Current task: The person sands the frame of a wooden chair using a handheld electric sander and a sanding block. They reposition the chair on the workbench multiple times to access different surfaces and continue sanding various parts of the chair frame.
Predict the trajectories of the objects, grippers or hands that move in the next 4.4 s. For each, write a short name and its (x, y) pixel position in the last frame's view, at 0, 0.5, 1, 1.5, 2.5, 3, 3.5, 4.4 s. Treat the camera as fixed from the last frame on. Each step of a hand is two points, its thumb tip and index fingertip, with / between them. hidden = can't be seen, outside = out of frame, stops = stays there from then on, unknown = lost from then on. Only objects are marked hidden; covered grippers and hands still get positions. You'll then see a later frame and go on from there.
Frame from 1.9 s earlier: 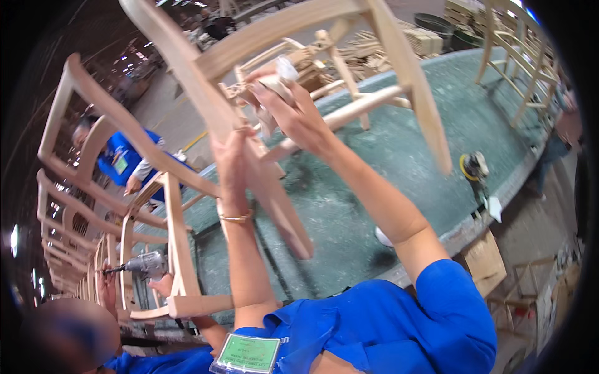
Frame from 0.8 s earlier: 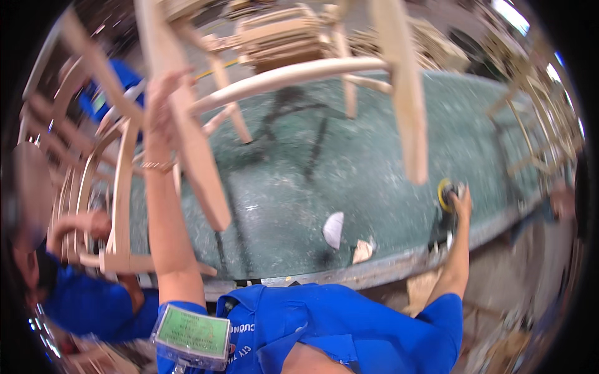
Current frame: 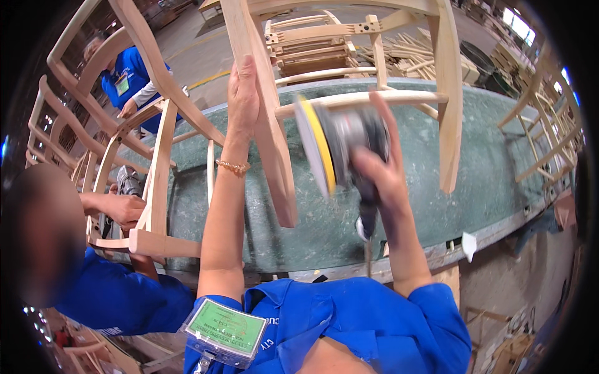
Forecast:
wooden chair frame: (342, 56) (347, 68) (347, 62) (351, 54) (337, 53) (336, 48) (338, 43) (337, 49)
orbital sander with yellow pad: (344, 145) (293, 96) (298, 162) (312, 165) (429, 41) (447, 98) (440, 105) (433, 45)
left hand: (246, 58)/(264, 55) (247, 71)/(277, 64) (244, 58)/(273, 54) (258, 46)/(269, 47) (276, 35)/(272, 36) (277, 34)/(275, 35) (276, 38)/(272, 38) (279, 42)/(274, 41)
right hand: (354, 159)/(373, 94) (296, 91)/(327, 52) (302, 172)/(325, 117) (316, 176)/(331, 130) (433, 50)/(411, 35) (443, 109)/(423, 95) (438, 115)/(415, 104) (426, 42)/(407, 26)

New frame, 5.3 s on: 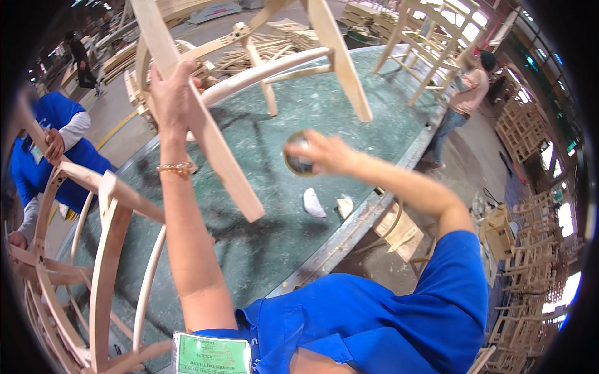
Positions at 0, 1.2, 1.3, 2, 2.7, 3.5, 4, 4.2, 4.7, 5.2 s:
wooden chair frame: (239, 51) (276, 84) (283, 80) (340, 69) (359, 80) (296, 86) stops
orbital sander with yellow pad: (302, 154) (278, 241) stops
crumpled beige rag: (344, 206) (344, 206) (344, 206) (344, 206) (344, 206) (348, 200) (361, 220) stops
left hand: (192, 57)/(180, 60) (221, 138)/(205, 119) (207, 140)/(190, 125) (279, 118)/(272, 116) (340, 121)/(333, 114) (262, 219)/(256, 217) (270, 219)/(264, 217) (268, 218)/(263, 216) (275, 226)/(270, 223) (249, 248)/(246, 244)
right hand: (315, 165)/(286, 147) (301, 219)/(302, 200) (316, 215)/(315, 198) (386, 126)/(389, 122) (391, 102)/(400, 104) (345, 193)/(352, 191) (362, 218)/(364, 215) (369, 201)/(369, 201) (309, 203)/(310, 193) (313, 187)/(306, 189)

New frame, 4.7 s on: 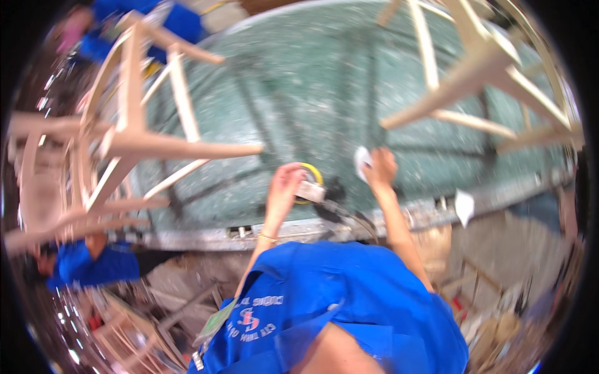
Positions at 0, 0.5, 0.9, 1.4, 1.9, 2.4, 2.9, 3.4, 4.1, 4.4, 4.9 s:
white half-round sandpaper pad: (363, 163) (368, 166) (294, 184) (272, 192) (291, 173) (289, 176) (291, 176) (290, 177) (290, 178) (289, 179) (281, 187)
left hand: (300, 174)/(300, 165) (265, 180)/(266, 172) (221, 188)/(226, 186) (220, 178)/(231, 179) (225, 174)/(236, 174) stops
right hand: (365, 162)/(374, 153) (373, 152)/(367, 148) (298, 162)/(283, 156) (273, 185)/(269, 185) (292, 173)/(290, 175) (292, 173)/(289, 176) (293, 172)/(290, 176) (291, 173)/(290, 176) (291, 173)/(289, 178) (290, 174)/(289, 178) (283, 176)/(280, 181)

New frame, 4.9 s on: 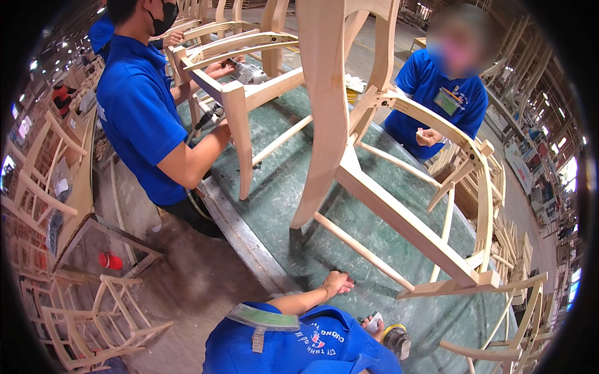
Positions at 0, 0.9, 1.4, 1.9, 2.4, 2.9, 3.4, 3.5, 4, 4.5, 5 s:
white half-round sandpaper pad: (373, 323) (372, 324) (372, 324) (372, 338) (374, 332) stops
left hand: (348, 272)/(352, 282) (347, 274)/(352, 283) (347, 274)/(351, 284) (355, 284)/(356, 293) (351, 303)/(352, 304) (351, 327)/(351, 324) (346, 331)/(344, 328) (344, 331)/(342, 328) (340, 331)/(338, 329) stops

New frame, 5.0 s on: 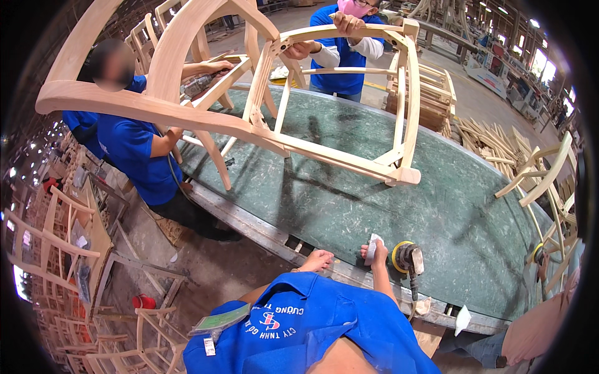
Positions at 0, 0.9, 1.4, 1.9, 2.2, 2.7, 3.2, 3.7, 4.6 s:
wooden chair frame: (309, 98) (309, 98) (309, 98) (309, 98) (309, 98) (309, 98) (309, 98) (396, 132) (419, 114)
white half-round sandpaper pad: (373, 249) (374, 248) (374, 249) (374, 251) (375, 250) (376, 251) (396, 245) hidden hidden
left hand: (331, 255)/(332, 256) (329, 253)/(330, 254) (326, 251)/(328, 252) (325, 251)/(327, 252) (323, 251)/(325, 253) (318, 247)/(321, 249) (302, 174)/(293, 157) (327, 149)/(330, 143) (357, 62)/(358, 71)
right hand: (378, 239)/(370, 241) (379, 239)/(370, 241) (380, 239)/(371, 241) (381, 239)/(372, 242) (381, 240)/(372, 242) (383, 240)/(374, 243) (405, 235)/(398, 234) (483, 210)/(475, 208) (504, 171)/(502, 173)

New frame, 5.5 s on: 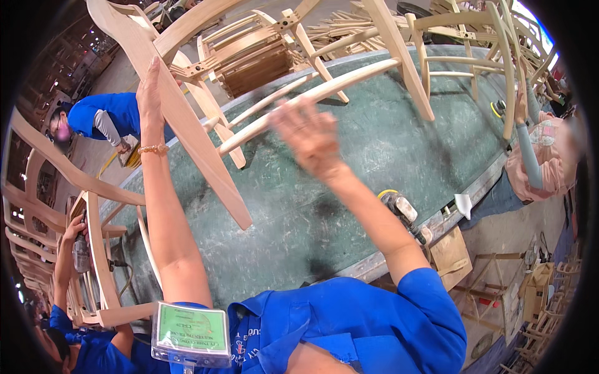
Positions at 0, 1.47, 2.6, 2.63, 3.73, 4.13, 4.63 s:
wooden chair frame: (262, 70) (264, 54) (280, 63) (279, 62) (301, 95) (351, 94) (307, 111)
left hand: (158, 57)/(167, 65) (163, 61)/(173, 68) (169, 76)/(181, 80) (170, 76)/(183, 80) (255, 195)/(250, 180) (299, 179)/(293, 168) (264, 239)/(258, 239)
right hand: (293, 130)/(281, 111) (318, 115)/(314, 92) (294, 168)/(284, 148) (296, 170)/(284, 152) (370, 246)/(380, 228) (391, 238)/(399, 234) (399, 254)/(402, 245)

